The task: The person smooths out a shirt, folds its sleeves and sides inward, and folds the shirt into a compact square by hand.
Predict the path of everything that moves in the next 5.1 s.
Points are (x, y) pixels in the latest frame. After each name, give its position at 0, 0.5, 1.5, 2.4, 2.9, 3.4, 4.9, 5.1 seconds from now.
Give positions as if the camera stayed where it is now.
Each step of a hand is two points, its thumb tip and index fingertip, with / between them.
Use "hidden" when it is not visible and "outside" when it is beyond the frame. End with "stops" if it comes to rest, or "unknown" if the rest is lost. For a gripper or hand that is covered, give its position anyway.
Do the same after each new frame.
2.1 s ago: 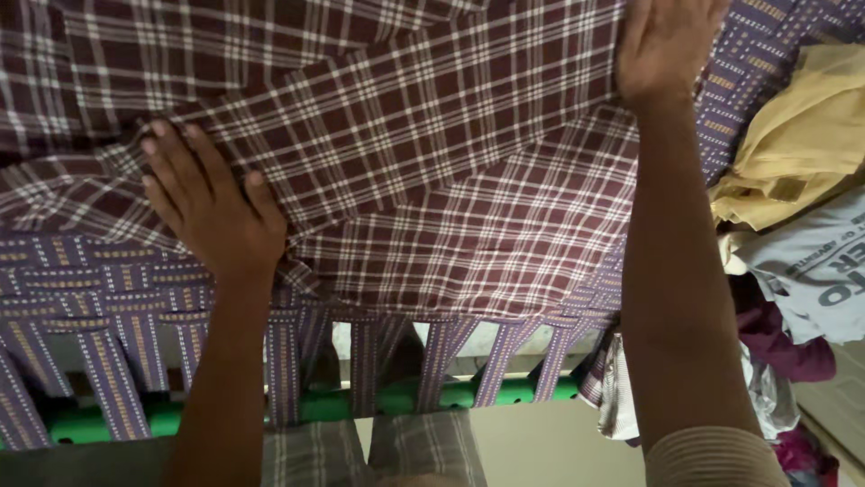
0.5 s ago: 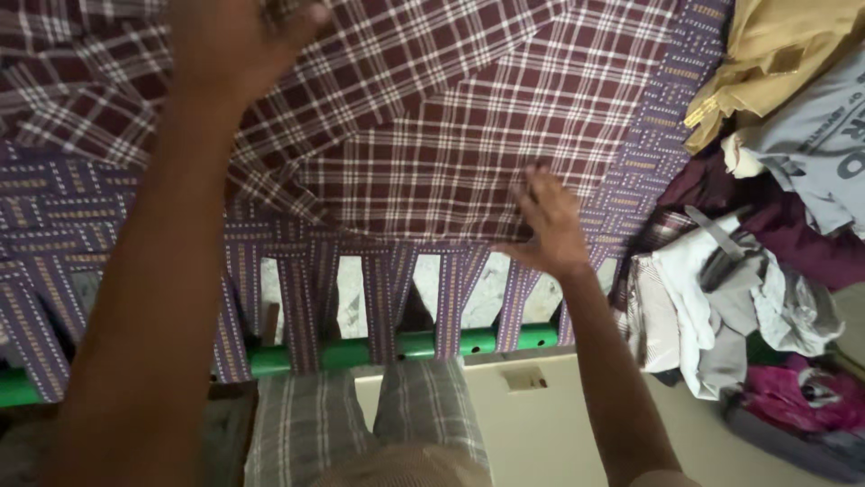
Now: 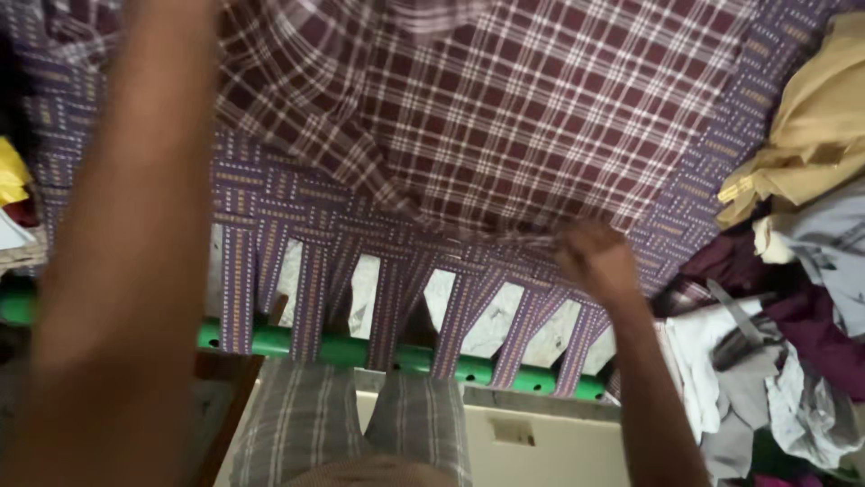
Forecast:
maroon plaid shirt: (432, 74) (386, 3) outside (413, 27) (418, 42) (400, 38) outside outside
right hand: (559, 241)/(559, 236) (653, 46)/(653, 13) (576, 160)/(570, 133) (622, 159)/(648, 155) (644, 187)/(660, 184) (634, 197)/(637, 207) (634, 99)/(679, 72) (630, 89)/(687, 67)

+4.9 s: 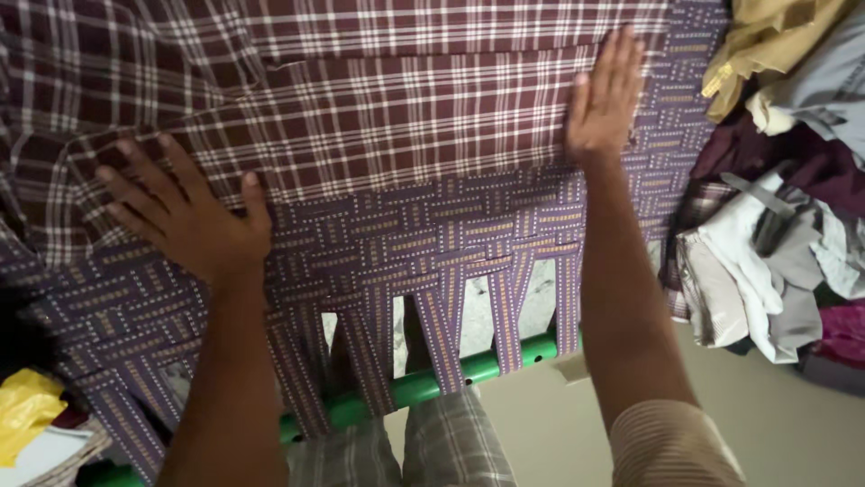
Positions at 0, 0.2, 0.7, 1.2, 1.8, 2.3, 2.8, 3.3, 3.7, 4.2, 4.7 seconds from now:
maroon plaid shirt: (338, 74) (340, 76) (347, 77) (342, 83) (345, 105) (364, 115) (362, 118) (307, 117) (307, 125) (344, 111) (338, 86)
left hand: (245, 167)/(162, 134) (242, 166)/(158, 134) (250, 169)/(168, 133) (243, 168)/(164, 136) (249, 170)/(177, 140) (247, 175)/(177, 145) (292, 196)/(290, 159) (126, 216)/(70, 169) (218, 211)/(201, 167) (281, 178)/(256, 138) (271, 171)/(245, 128)
right hand: (581, 77)/(615, 33) (574, 72)/(620, 31) (307, 167)/(302, 109) (591, 106)/(626, 76) (359, 165)/(373, 96) (569, 104)/(619, 70) (319, 182)/(315, 138) (297, 184)/(293, 138) (299, 182)/(297, 133) (395, 140)/(405, 88) (553, 86)/(577, 42)

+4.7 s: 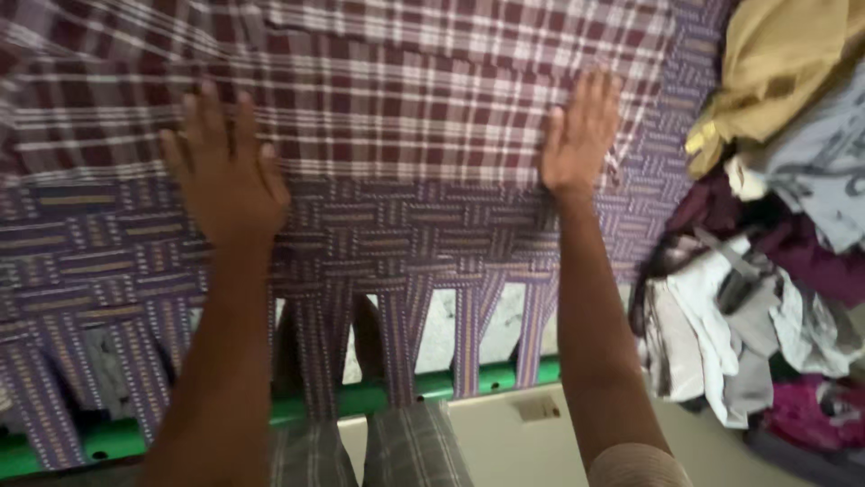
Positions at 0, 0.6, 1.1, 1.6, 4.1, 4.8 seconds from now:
maroon plaid shirt: (345, 68) (316, 2) outside outside (296, 72) (290, 73)
left hand: (258, 140)/(237, 90) (178, 71)/outside (163, 72)/outside (161, 82)/(93, 9) unknown
right hand: (559, 111)/(589, 72) outside outside outside (368, 171)/(401, 121) (407, 172)/(402, 163)

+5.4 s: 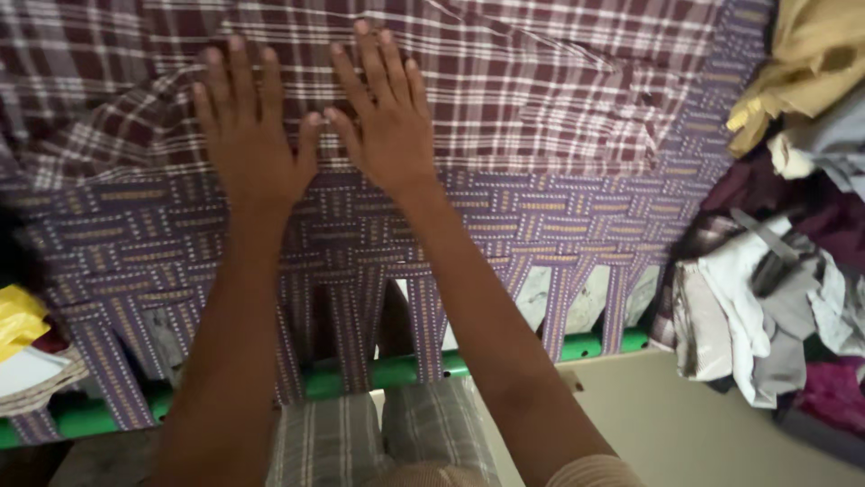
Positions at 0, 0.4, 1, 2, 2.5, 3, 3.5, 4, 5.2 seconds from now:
maroon plaid shirt: (358, 68) (384, 65) (368, 64) (340, 87) (387, 127) (354, 104) (348, 85) (357, 100) (440, 115)
left hand: (309, 109)/(262, 51) (308, 108)/(262, 52) (302, 107)/(262, 51) (235, 136)/(202, 85) (357, 153)/(325, 105) (356, 154)/(325, 106) (350, 154)/(317, 107) (349, 153)/(318, 105) (243, 190)/(254, 166)
right hand: (337, 105)/(349, 43) (558, 96)/(598, 51) (322, 123)/(335, 60) (412, 76)/(442, 26) (450, 131)/(469, 81) (434, 115)/(501, 77) (443, 75)/(469, 13) (379, 165)/(395, 110) (609, 191)/(603, 169)

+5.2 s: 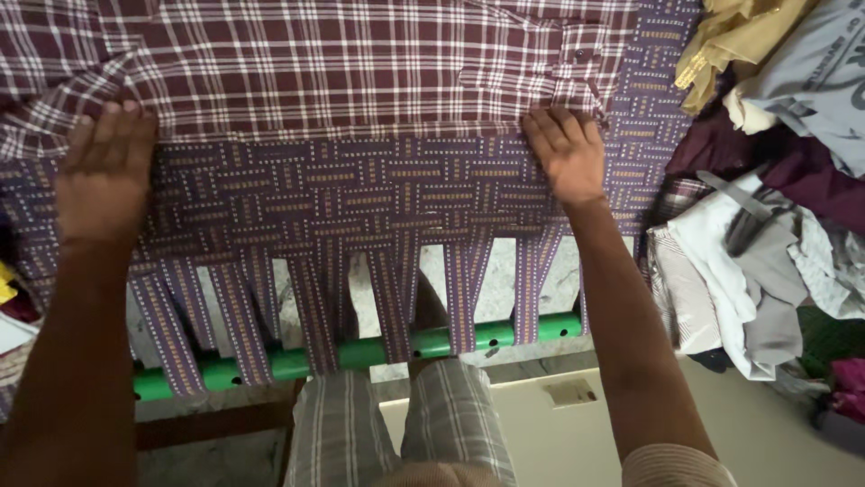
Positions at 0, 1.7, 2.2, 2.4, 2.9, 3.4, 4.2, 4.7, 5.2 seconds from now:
maroon plaid shirt: (331, 61) (315, 124) (302, 85) (303, 79) (259, 161) (264, 186) (247, 150) (248, 144) (273, 136)
left hand: (134, 146)/(144, 121) (62, 111)/(38, 100) unknown
right hand: (537, 139)/(527, 115) (531, 117)/(553, 83) outside outside (518, 138)/(517, 136) (487, 175)/(476, 163) unknown

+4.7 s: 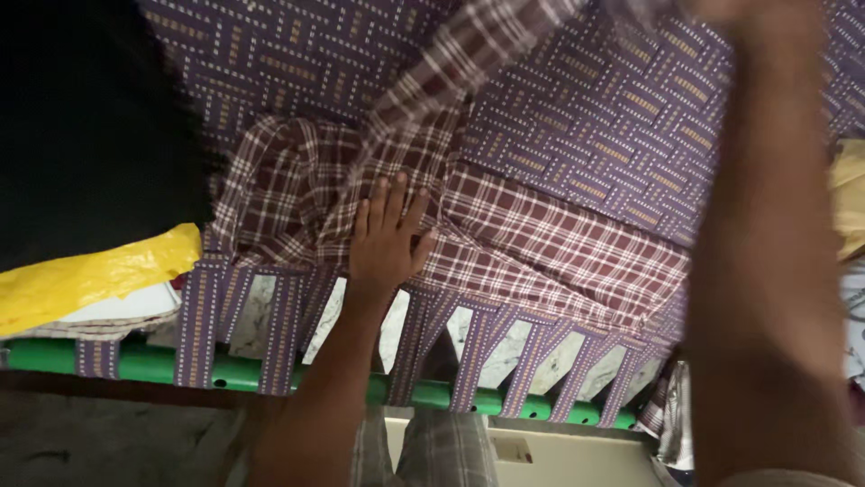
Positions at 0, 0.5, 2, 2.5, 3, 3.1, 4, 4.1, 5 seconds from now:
maroon plaid shirt: (439, 216) (460, 217) (513, 299) (484, 258) (499, 258) (506, 262) (530, 286) (538, 291) (565, 301)
left hand: (431, 228)/(421, 188) (435, 231)/(422, 195) (359, 239)/(360, 269) (415, 259)/(387, 202) (459, 278)/(486, 256) (517, 302)/(538, 292) (645, 300)/(645, 289) (651, 305)/(643, 293) (666, 320)/(665, 316)

